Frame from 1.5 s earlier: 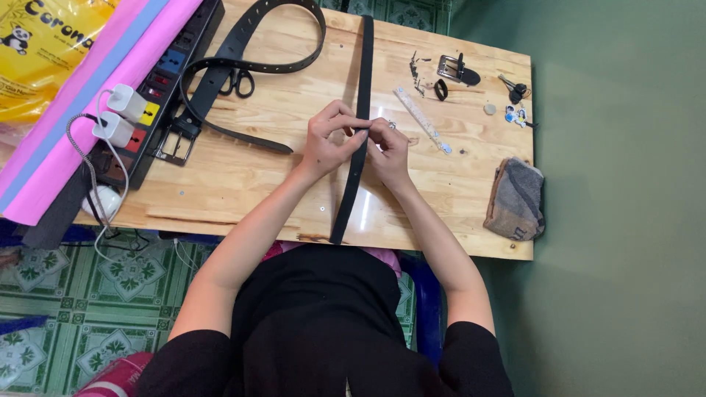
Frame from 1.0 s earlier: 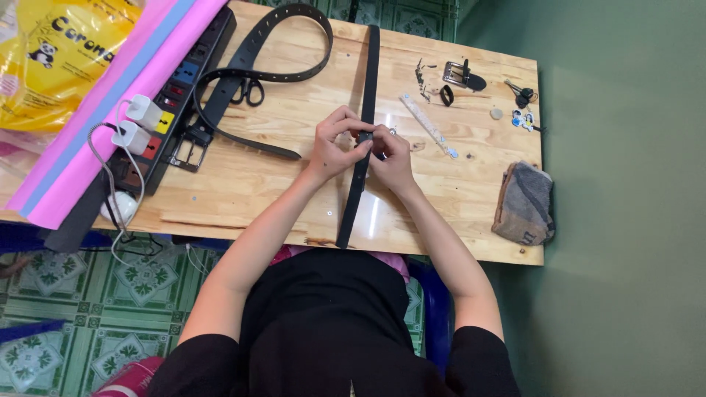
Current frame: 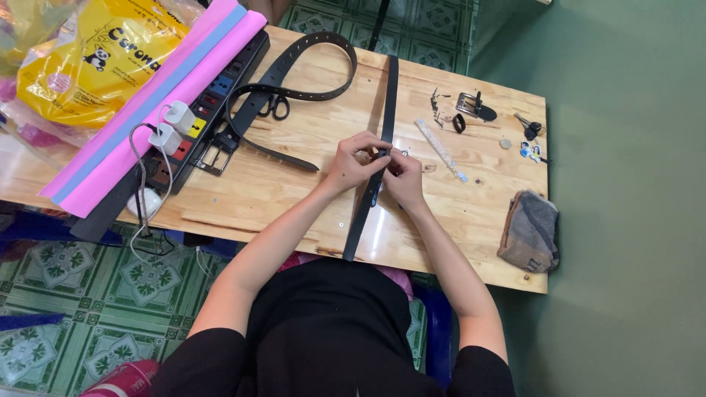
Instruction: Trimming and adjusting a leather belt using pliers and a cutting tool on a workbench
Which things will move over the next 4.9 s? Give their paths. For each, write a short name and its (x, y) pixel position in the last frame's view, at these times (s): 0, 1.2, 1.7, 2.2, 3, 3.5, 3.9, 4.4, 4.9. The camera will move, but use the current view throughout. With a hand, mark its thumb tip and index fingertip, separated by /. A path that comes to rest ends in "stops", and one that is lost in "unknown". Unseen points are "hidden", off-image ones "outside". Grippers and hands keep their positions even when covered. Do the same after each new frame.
black leather belt strap without buckle: (382, 154) (380, 152) (384, 149) (383, 142) (381, 140) (380, 140) (377, 136) stops
left hand: (390, 157)/(392, 145) (382, 157)/(381, 132) (384, 159)/(387, 140) (379, 152)/(382, 138) (378, 143)/(376, 136) (378, 141)/(372, 130) (377, 140)/(375, 130) (378, 141)/(370, 128) (381, 142)/(371, 121)
right hand: (377, 159)/(379, 164) (389, 160)/(383, 156) (389, 158)/(389, 157) (387, 155)/(386, 153) (388, 155)/(387, 153) (390, 154)/(387, 152) (399, 150)/(388, 145) stops

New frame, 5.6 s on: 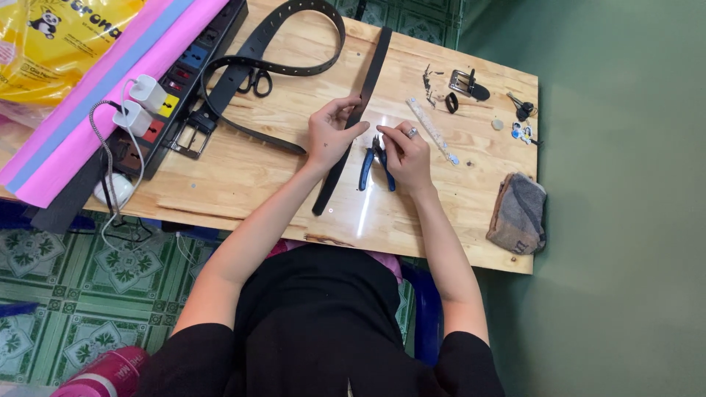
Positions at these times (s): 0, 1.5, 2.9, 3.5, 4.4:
black leather belt strap without buckle: (354, 118) (370, 117) (370, 121) (367, 121) (373, 123)
left hand: (373, 122)/(362, 96) (372, 120)/(372, 113) (375, 125)/(377, 121) (373, 125)/(376, 120) (379, 127)/(383, 127)

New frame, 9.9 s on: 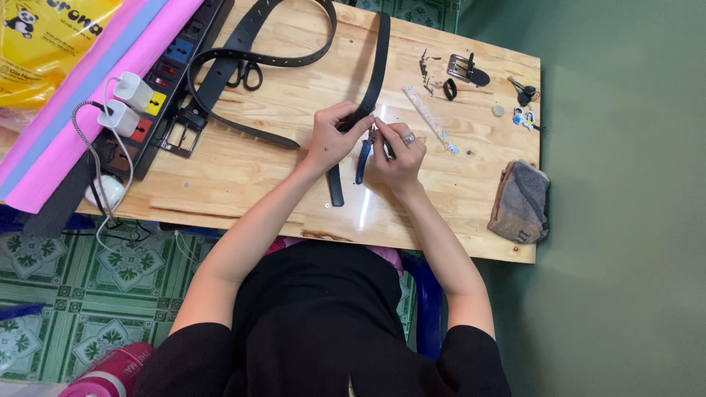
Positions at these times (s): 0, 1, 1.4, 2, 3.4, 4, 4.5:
black leather belt strap without buckle: (360, 114) (348, 109) (347, 108) (344, 113) (342, 113) (347, 113) (351, 114)
left hand: (372, 116)/(371, 118) (355, 102)/(360, 112) (351, 105)/(359, 109) (364, 114)/(361, 107) (361, 113)/(360, 118) (365, 117)/(366, 109) (360, 114)/(362, 109)

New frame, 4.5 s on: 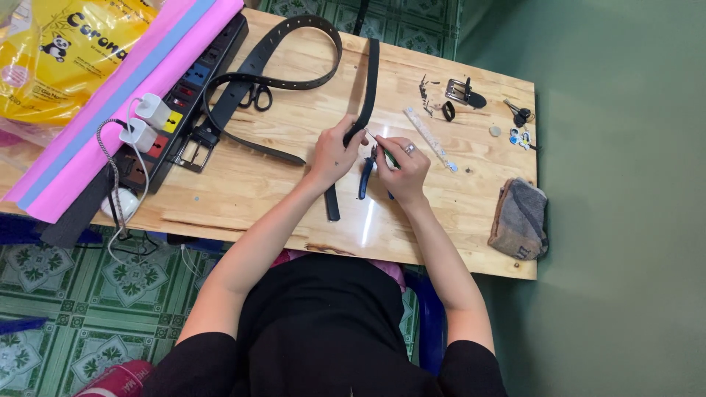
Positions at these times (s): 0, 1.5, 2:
small green-handled screwdriver tool: (385, 152) (377, 148) (369, 141)
left hand: (363, 131)/(365, 127) (355, 139)/(360, 128) (346, 137)/(351, 125)

